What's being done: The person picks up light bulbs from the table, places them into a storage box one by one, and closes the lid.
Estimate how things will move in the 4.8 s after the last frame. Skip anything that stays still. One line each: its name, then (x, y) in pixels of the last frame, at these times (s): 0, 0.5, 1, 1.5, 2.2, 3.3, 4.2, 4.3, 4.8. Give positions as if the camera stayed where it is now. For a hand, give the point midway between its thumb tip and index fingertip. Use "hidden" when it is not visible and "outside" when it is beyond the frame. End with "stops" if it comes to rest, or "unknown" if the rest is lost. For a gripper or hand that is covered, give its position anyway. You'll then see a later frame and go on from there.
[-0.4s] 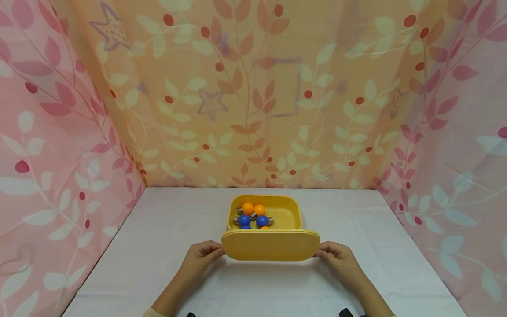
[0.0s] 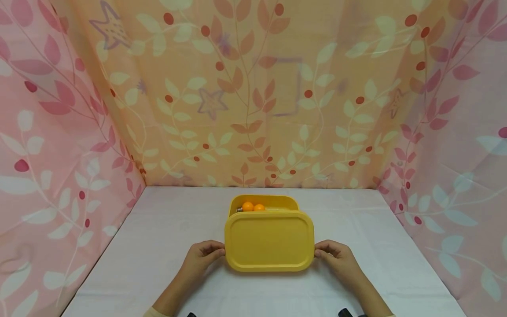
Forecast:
yellow plastic box lid: (269, 241) (268, 241) (267, 242) (270, 243) (269, 243) (267, 231) (265, 222) (265, 221) (264, 217)
left hand: (224, 251) (223, 246) (222, 245) (223, 250) (222, 247) (224, 234) (226, 225) (226, 224) (227, 219)
right hand: (313, 252) (314, 247) (313, 249) (314, 249) (314, 249) (309, 237) (302, 227) (302, 226) (301, 221)

